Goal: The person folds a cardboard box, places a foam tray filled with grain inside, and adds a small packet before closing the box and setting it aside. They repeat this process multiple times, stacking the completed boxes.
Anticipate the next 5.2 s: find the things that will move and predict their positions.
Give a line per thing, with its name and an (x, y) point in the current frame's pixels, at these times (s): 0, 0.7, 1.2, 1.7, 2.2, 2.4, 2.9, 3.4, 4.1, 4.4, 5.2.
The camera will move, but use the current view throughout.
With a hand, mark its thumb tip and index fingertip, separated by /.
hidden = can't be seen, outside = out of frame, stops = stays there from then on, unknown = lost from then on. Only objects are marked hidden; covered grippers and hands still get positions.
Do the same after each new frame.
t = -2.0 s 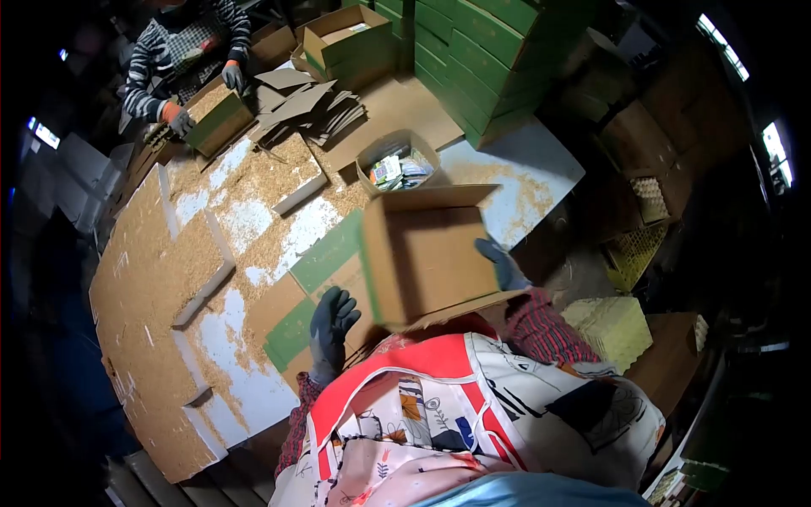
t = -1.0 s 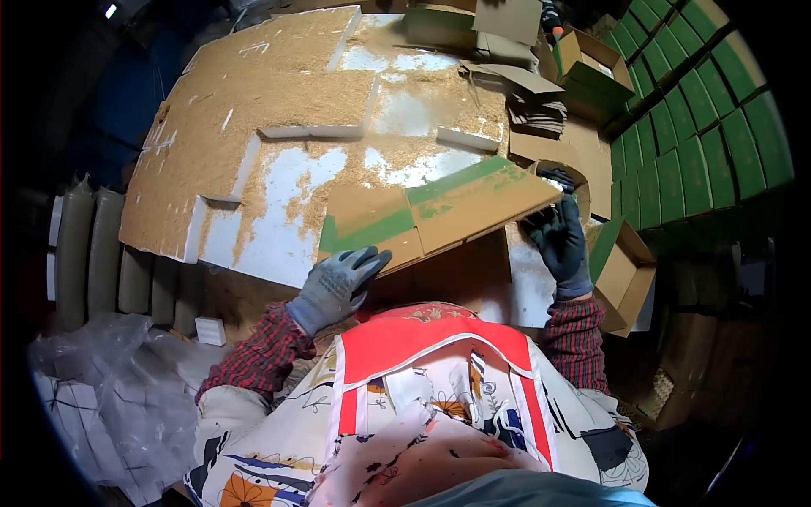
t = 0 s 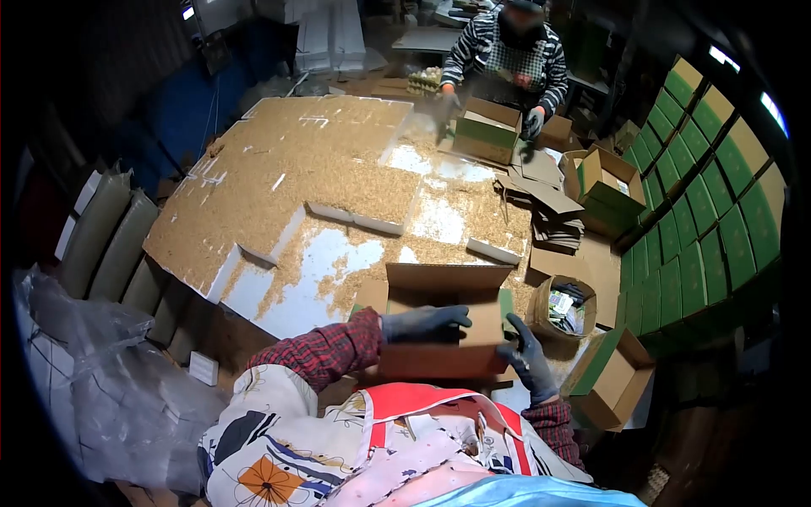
green and brown cardboard box: (444, 323) (430, 337) (430, 327) (430, 327) (419, 329) (388, 333) (429, 335) (441, 341) (441, 341) (441, 341) (449, 324)
foam tray of grain: (498, 228) (498, 228) (497, 226) (491, 223) (490, 281) (464, 330) (423, 343) (419, 346) (419, 346) (419, 346) hidden
brown cardboard sheet: hidden hidden hidden hidden hidden hidden hidden (560, 266) (536, 259) (527, 232) (454, 337)
small printed packet: hidden hidden hidden hidden hidden hidden hidden hidden (583, 309) (468, 330) hidden
left hand: (459, 309)/(469, 318) (360, 297)/(371, 296) (377, 311)/(365, 293) (376, 310)/(364, 292) (379, 294)/(372, 279) (389, 289)/(388, 280) (397, 307)/(386, 282) (509, 269)/(518, 250) (516, 264)/(515, 255) (490, 230)/(499, 226) (430, 351)/(436, 340)
right hand: (497, 353)/(508, 319) (467, 299)/(480, 280) (516, 243)/(512, 248) (505, 241)/(511, 242) (555, 269)/(539, 260) (510, 291)/(499, 282) (469, 323)/(472, 315) (564, 298)/(571, 291) (578, 315)/(581, 313) (474, 347)/(474, 331) (478, 322)/(484, 300)

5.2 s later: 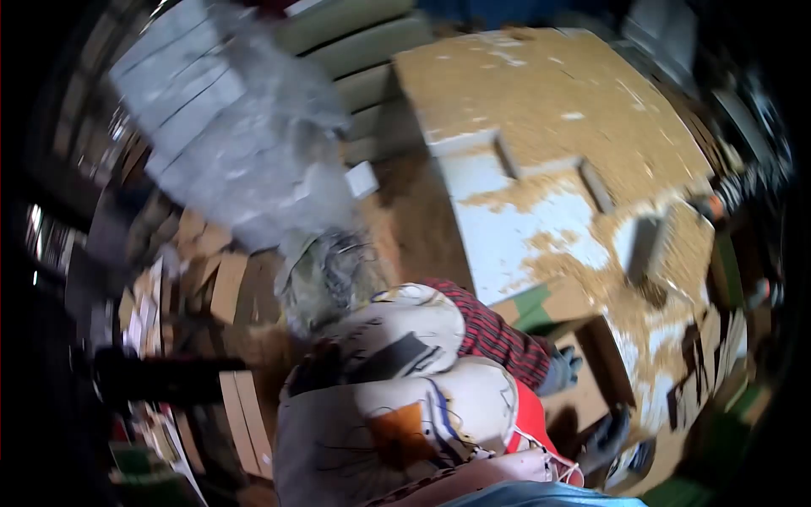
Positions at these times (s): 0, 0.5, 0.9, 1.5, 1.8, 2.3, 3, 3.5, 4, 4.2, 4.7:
green and brown cardboard box: (585, 387) (581, 372) (582, 446) outside outside outside stops
green and brown cardboard box: (539, 308) (539, 308) (539, 308) (539, 308) (539, 308) (552, 357) (567, 381) (591, 382) (589, 375) (599, 350) (555, 362)
brown cardboard sheet: (577, 399) (572, 382) (575, 436) outside outside outside hidden hidden hidden hidden hidden
left hand: (550, 383)/(562, 379) (556, 353)/(550, 324) (595, 396)/(587, 387) outside outside (508, 417)/(554, 389) (549, 397)/(585, 378) (618, 366)/(640, 336) (551, 374)/(571, 379) (576, 315)/(604, 313) (542, 185)/(525, 169)
right hand: (604, 418)/(625, 409) (579, 379)/(602, 369) (578, 493)/(595, 492) outside outside (526, 485)/(534, 481) (639, 405)/(657, 413) (595, 417)/(607, 405) (596, 433)/(605, 425) (618, 445)/(620, 420) (609, 377)/(613, 379)

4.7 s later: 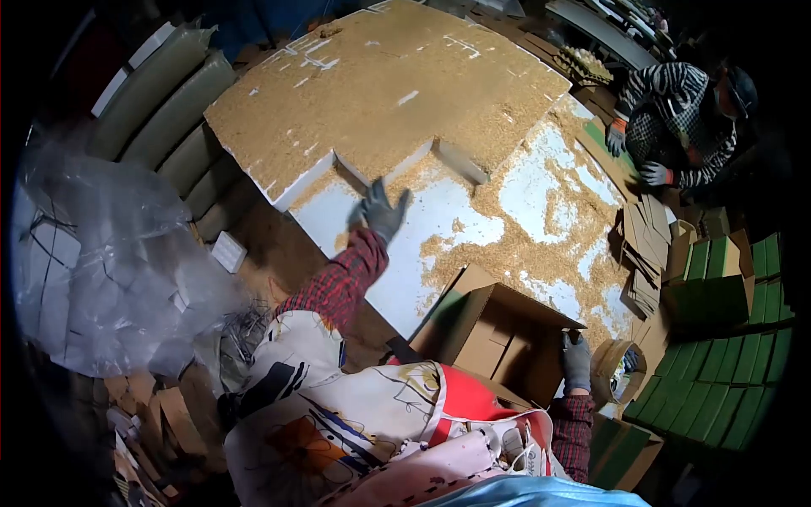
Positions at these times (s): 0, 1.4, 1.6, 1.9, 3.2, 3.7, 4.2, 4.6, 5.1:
green and brown cardboard box: (504, 345) (550, 390) (574, 337) (574, 337) (504, 340) (509, 342) (544, 364) (544, 364) (519, 347)
foam tray of grain: (378, 142) (555, 350) (541, 357) (524, 350) (495, 343) (509, 343) (557, 398) hidden hidden
brown cardboard sheet: hidden hidden hidden (651, 344) (651, 344) (687, 319) (527, 349) (514, 349) (507, 346)
small printed packet: hidden hidden hidden (632, 375) (652, 359) hidden hidden hidden hidden
left hand: (407, 197)/(381, 186) (543, 340)/(538, 308) (525, 357)/(515, 320) (498, 357)/(498, 308) (460, 323)/(483, 290) (478, 337)/(492, 307) (564, 359)/(586, 341) (493, 366)/(509, 347) (500, 320)/(489, 300)
right hand: (564, 335)/(568, 332) (597, 338)/(579, 341) (619, 352)/(625, 348) (631, 377)/(633, 376) (632, 361)/(646, 355) (676, 339)/(682, 329) (567, 335)/(555, 314) (541, 348)/(547, 329) (545, 352)/(558, 350)

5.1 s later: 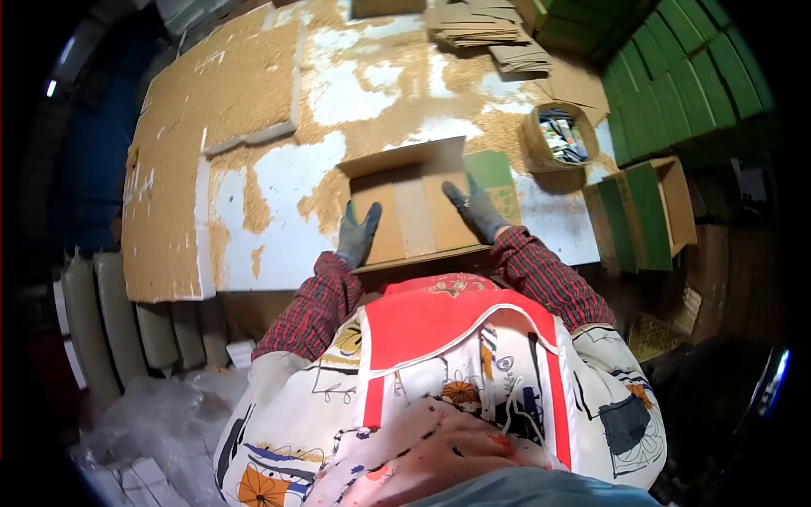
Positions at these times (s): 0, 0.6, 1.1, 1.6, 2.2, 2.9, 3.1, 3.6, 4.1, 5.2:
green and brown cardboard box: (412, 209) (723, 250) (675, 203) stops
green and brown cardboard box: (492, 184) (492, 184) (492, 184) (411, 208) (340, 196) (313, 191) (336, 194) (341, 191) (348, 212) (362, 211)
foam tray of grain: hidden hidden hidden (194, 261) (194, 261) (194, 261) (194, 261) (194, 261) (194, 261) (277, 224)
brown cardboard sheet: (413, 215) (708, 244) (673, 193) hidden hidden hidden hidden hidden hidden hidden
left hand: (373, 207)/(360, 200) (633, 179)/(635, 145) (581, 199)/(584, 164) (378, 245)/(331, 227) (303, 256)/(316, 204) (263, 190)/(262, 158) (303, 181)/(270, 153) (306, 260)/(320, 232) (282, 214)/(279, 210) (201, 267)/(223, 253)
right hand: (445, 189)/(469, 173) (718, 306)/(721, 302) (678, 248)/(667, 236) (481, 210)/(498, 198) (412, 126)/(416, 112) (371, 185)/(395, 143) (394, 199)/(379, 182) (415, 183)/(431, 167) (381, 173)/(398, 163) (383, 159)/(386, 153)

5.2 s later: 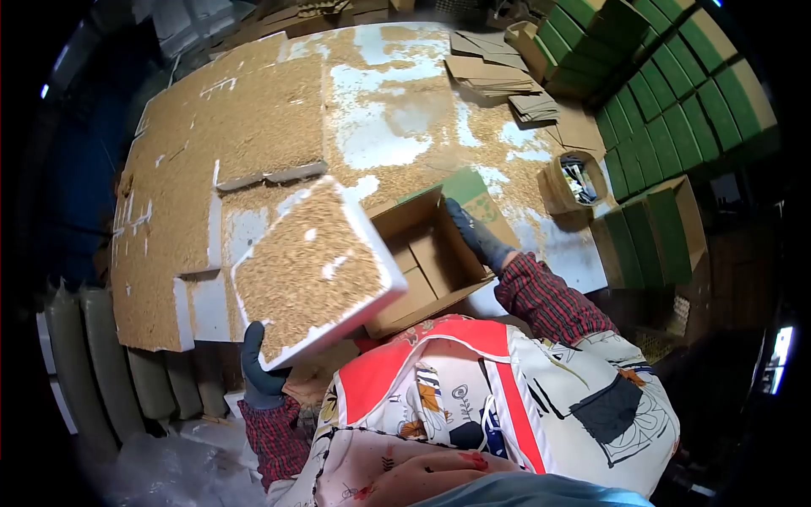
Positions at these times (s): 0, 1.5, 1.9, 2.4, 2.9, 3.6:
foam tray of grain: (317, 273) (385, 273) (386, 278) (387, 280) (390, 280) hidden
brown cardboard sheet: (577, 131) (577, 131) (577, 131) (577, 131) (596, 142) (415, 259)
small printed packet: hidden (562, 198) (568, 196) (584, 163) (604, 153) hidden
brown tub of packets: (574, 181) (546, 213) stops
left hand: (255, 325)/(278, 307) (414, 268)/(388, 253) (429, 261)/(404, 240) (427, 256)/(405, 240) (426, 254)/(403, 238) (398, 265)/(389, 235)
right hand: (450, 209)/(444, 202) (558, 204)/(562, 201) (571, 198)/(570, 194) (585, 163)/(584, 166) (604, 152)/(605, 153) (446, 248)/(442, 248)

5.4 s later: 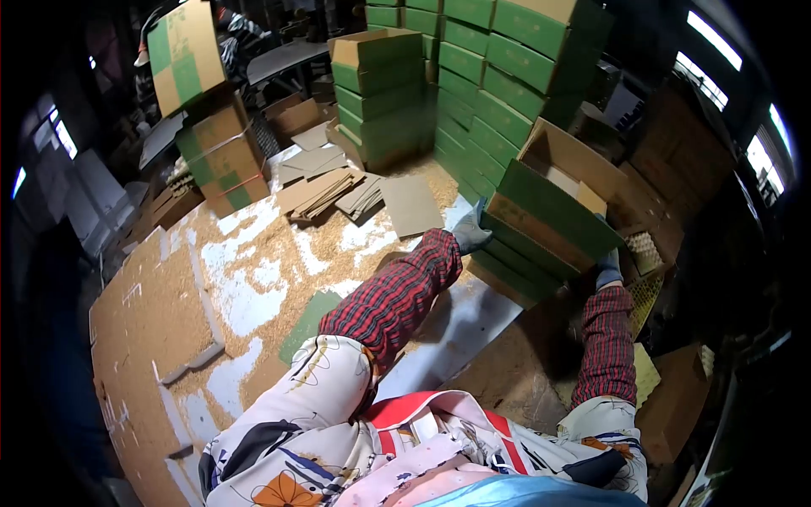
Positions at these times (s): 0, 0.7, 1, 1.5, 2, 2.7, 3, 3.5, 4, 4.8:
green and brown cardboard box: (558, 196) (539, 203) stops
green and brown cardboard box: hidden (322, 368) (322, 372) (325, 370) (310, 372) (309, 386) (293, 382) (308, 371) (302, 356) (332, 382)
left hand: (488, 231)/(481, 193) (332, 440)/(291, 427) (324, 440)/(284, 427) (330, 444)/(299, 419) (301, 454)/(290, 428) (257, 440)/(274, 421) (228, 416)/(215, 398) (287, 396)/(266, 372) (276, 443)/(263, 414) (161, 435)/(173, 451)
right hand: (602, 228)/(604, 217) (358, 372)/(372, 349) (339, 345)/(350, 315) (363, 356)/(372, 325) (336, 314)/(327, 306) (299, 348)/(284, 329) (283, 375)/(276, 341) (346, 419)/(316, 380) (343, 352)/(331, 325) (299, 371)/(302, 355)

